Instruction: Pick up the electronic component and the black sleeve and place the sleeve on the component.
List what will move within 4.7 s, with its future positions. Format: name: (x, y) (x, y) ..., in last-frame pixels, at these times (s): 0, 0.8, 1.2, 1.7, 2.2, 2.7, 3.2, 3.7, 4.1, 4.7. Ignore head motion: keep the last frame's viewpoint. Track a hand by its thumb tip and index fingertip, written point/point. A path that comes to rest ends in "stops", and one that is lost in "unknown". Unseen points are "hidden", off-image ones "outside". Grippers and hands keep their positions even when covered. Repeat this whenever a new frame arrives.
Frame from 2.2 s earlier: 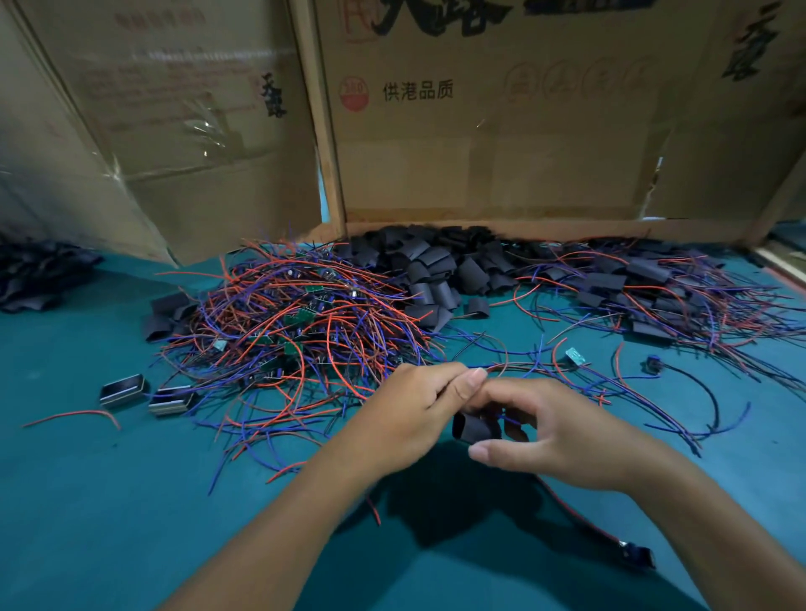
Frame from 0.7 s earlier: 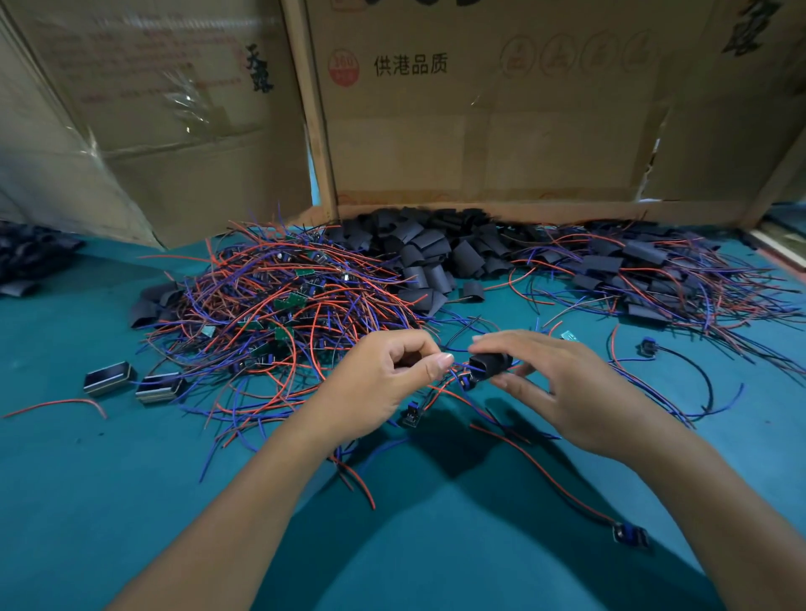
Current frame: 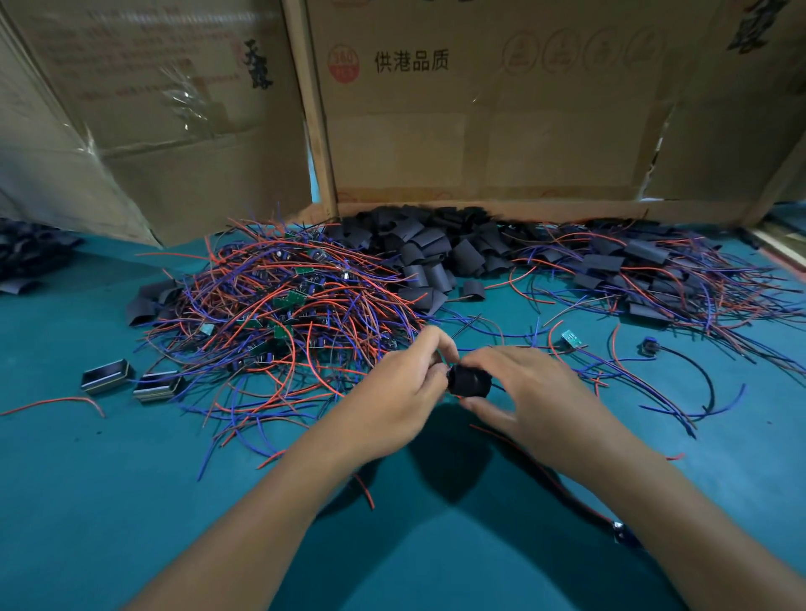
black sleeve: (469, 380) (474, 378) (471, 367) (468, 364) (463, 365) (472, 363) (531, 327) hidden hidden hidden
small circuit board with wires: (453, 378) (463, 379) (462, 367) (462, 364) (457, 365) (465, 362) (522, 322) hidden hidden hidden
black sleeve: (472, 290) (472, 290) (472, 290) (472, 290) (472, 290) (472, 290) (472, 290) (472, 290) (464, 286) (431, 362)
left hand: (444, 365)/(457, 365) (386, 412)/(385, 399) (423, 348)/(423, 351) (459, 352)/(440, 358) (436, 363)/(437, 358) (404, 357)/(408, 358) (413, 328)/(400, 351) (406, 326)/(410, 334) (366, 300)/(376, 298) (453, 371)/(460, 353)
right hand: (464, 403)/(462, 373) (463, 392)/(465, 365) (470, 390)/(471, 361) (458, 380)/(453, 353) (452, 377)/(448, 351) (460, 369)/(467, 366) (516, 332)/(523, 338) (601, 204)/(648, 162) (467, 296)/(470, 276) (437, 349)/(442, 365)

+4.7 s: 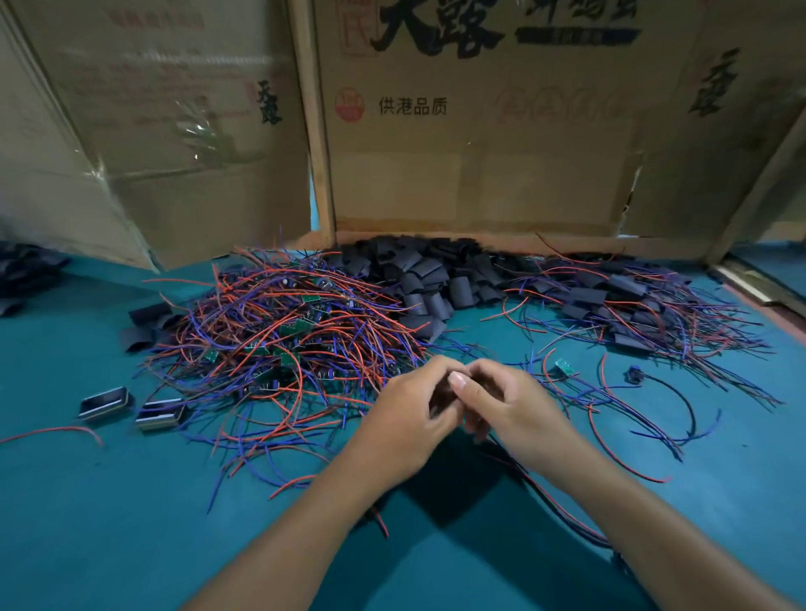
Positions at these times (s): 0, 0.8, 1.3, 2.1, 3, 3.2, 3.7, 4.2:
black sleeve: (451, 393) (471, 388) (470, 396) (456, 403) (501, 366) (501, 366) (452, 397) (454, 404)
small circuit board with wires: hidden hidden hidden (279, 334) (360, 310) (364, 310) (407, 339) (370, 330)
left hand: (462, 399)/(469, 382) (316, 343)/(311, 322) (318, 339)/(310, 335) (316, 335)/(297, 338) (350, 306)/(363, 302) (360, 305)/(368, 308) (428, 355)/(419, 336) (376, 317)/(386, 320)
right hand: (447, 379)/(451, 393) (450, 392)/(445, 394) (450, 399)/(447, 402) (437, 407)/(440, 410) (477, 377)/(480, 372) (480, 384)/(481, 367) (437, 427)/(430, 399) (442, 418)/(425, 410)

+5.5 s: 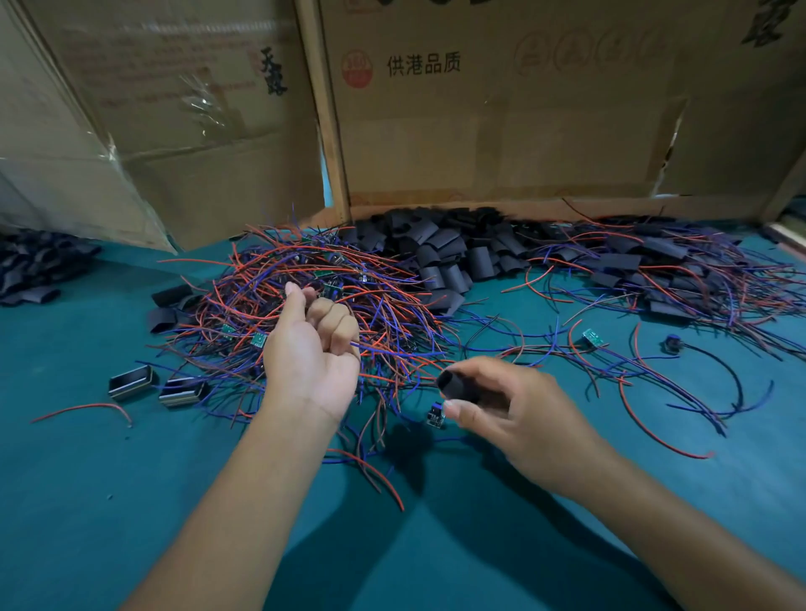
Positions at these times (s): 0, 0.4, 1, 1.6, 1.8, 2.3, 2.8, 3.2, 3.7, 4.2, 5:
black sleeve: (457, 387) (444, 388) (448, 393) (487, 353) (499, 343) (510, 343) (507, 350) (502, 357) (596, 263) (666, 245) (666, 245)
small circuit board with wires: (306, 306) (312, 300) (318, 283) (458, 325) (472, 332) (478, 334) (486, 346) (490, 354) (586, 262) hidden hidden
left hand: (294, 282)/(311, 297) (303, 278)/(316, 294) (308, 255)/(329, 273) (454, 313)/(472, 304) (473, 330)/(479, 318) (478, 341)/(474, 333) (479, 349)/(475, 348) (475, 350)/(480, 351) (416, 323)/(418, 322) (343, 308)/(343, 321) (281, 300)/(284, 314)
right hand: (446, 407)/(442, 390) (447, 410)/(428, 382) (448, 419)/(430, 385) (465, 367)/(466, 344) (478, 360)/(474, 328) (491, 358)/(481, 317) (491, 363)/(480, 320) (491, 380)/(484, 333) (584, 267)/(591, 273) (499, 249)/(518, 257) (511, 266)/(498, 300)

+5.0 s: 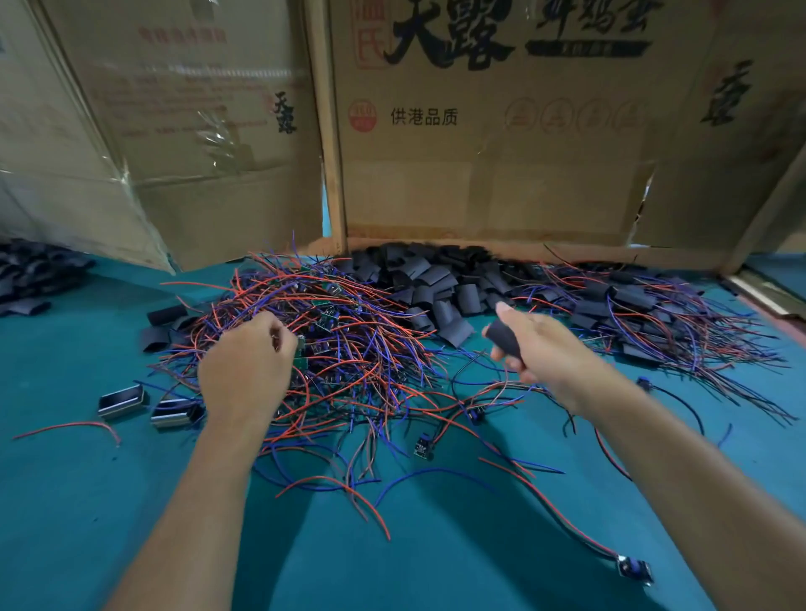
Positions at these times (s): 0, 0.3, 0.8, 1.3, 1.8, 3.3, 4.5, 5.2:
black sleeve: (502, 336) (495, 373) (503, 371) (504, 373) (503, 373) (500, 363) (504, 362) (508, 360)
small circuit board with wires: hidden hidden hidden (336, 312) (327, 265) (355, 301) (483, 342) (491, 349)
left hand: (281, 327)/(282, 341) (304, 356)/(310, 364) (331, 325)/(328, 304) (334, 340)/(330, 316) (331, 275)/(335, 261) (382, 307)/(367, 286) (471, 356)/(485, 319) (506, 386)/(487, 321)
right hand: (498, 307)/(485, 337) (489, 364)/(470, 376) (484, 368)/(471, 362) (484, 369)/(471, 366) (485, 366)/(474, 370) (491, 384)/(483, 337) (485, 378)/(490, 339) (487, 378)/(495, 335)

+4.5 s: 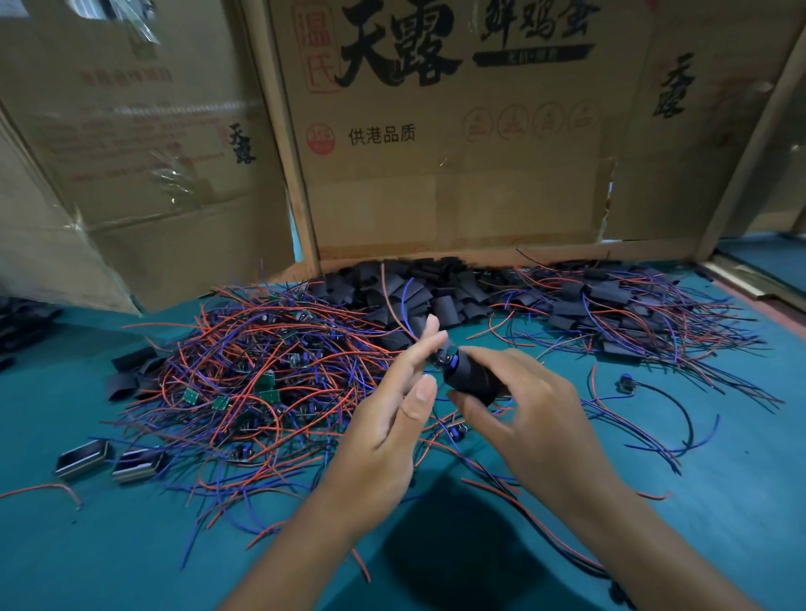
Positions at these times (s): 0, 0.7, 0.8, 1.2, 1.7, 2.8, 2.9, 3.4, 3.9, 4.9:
black sleeve: (472, 377) (477, 374) (479, 375) (479, 373) (474, 376) (587, 282) stops
small circuit board with wires: (446, 359) (457, 365) (462, 366) (463, 364) (459, 367) hidden hidden hidden hidden hidden
black sleeve: (432, 345) (432, 345) (432, 345) (432, 345) (432, 345) (432, 345) (429, 339) (445, 383) (445, 416) hidden
small circuit board with wires: hidden hidden hidden hidden hidden hidden hidden hidden (303, 379) (397, 371)
left hand: (432, 376)/(447, 334) (470, 405)/(450, 336) (463, 401)/(453, 338) (456, 396)/(451, 344) (447, 389)/(446, 344) (366, 373)/(353, 348) (357, 377)/(345, 353) (304, 381)/(294, 358) (320, 387)/(300, 374) (393, 342)/(432, 372)
right hand: (455, 396)/(456, 354) (458, 395)/(463, 349) (461, 389)/(459, 346) (468, 388)/(463, 349) (468, 391)/(461, 357) (454, 315)/(479, 301) (420, 348)/(452, 328) (475, 379)/(476, 367) (460, 426)/(444, 406) (421, 429)/(397, 436)

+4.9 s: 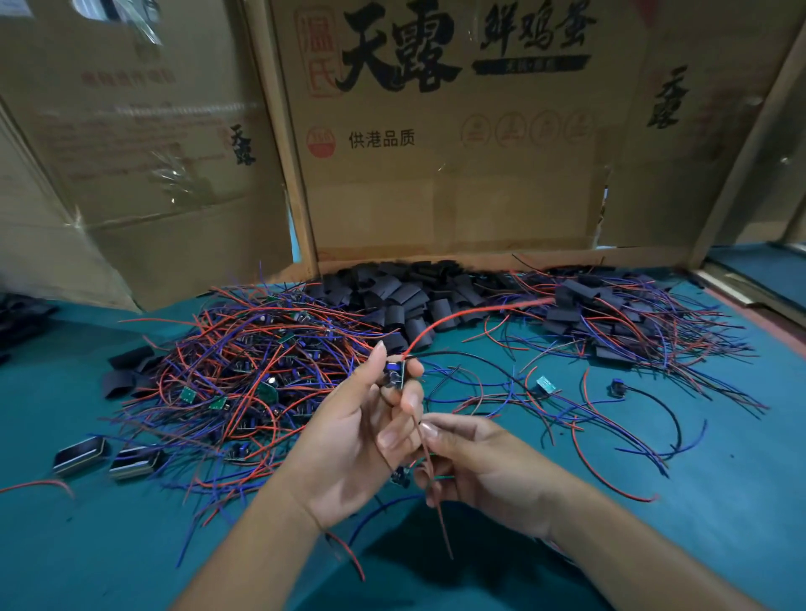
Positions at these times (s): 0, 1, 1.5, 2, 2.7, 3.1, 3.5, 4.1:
black sleeve: hidden (444, 397) (472, 365) (474, 369) (521, 354) stops
small circuit board with wires: (394, 373) (385, 386) (382, 401) (383, 399) (323, 385) (328, 387) (330, 393) (328, 394)
left hand: (391, 345)/(428, 375) (388, 359)/(414, 361) (396, 378)/(420, 391) (421, 382)/(424, 411) (353, 376)/(358, 404) (362, 380)/(365, 402) (369, 389)/(373, 406) (368, 392)/(374, 402)
right hand: (416, 430)/(393, 437) (459, 396)/(429, 402) (482, 375)/(443, 359) (462, 387)/(430, 375) (496, 389)/(497, 357) (495, 390)/(497, 360) (493, 394)/(496, 361) (490, 396)/(495, 364)

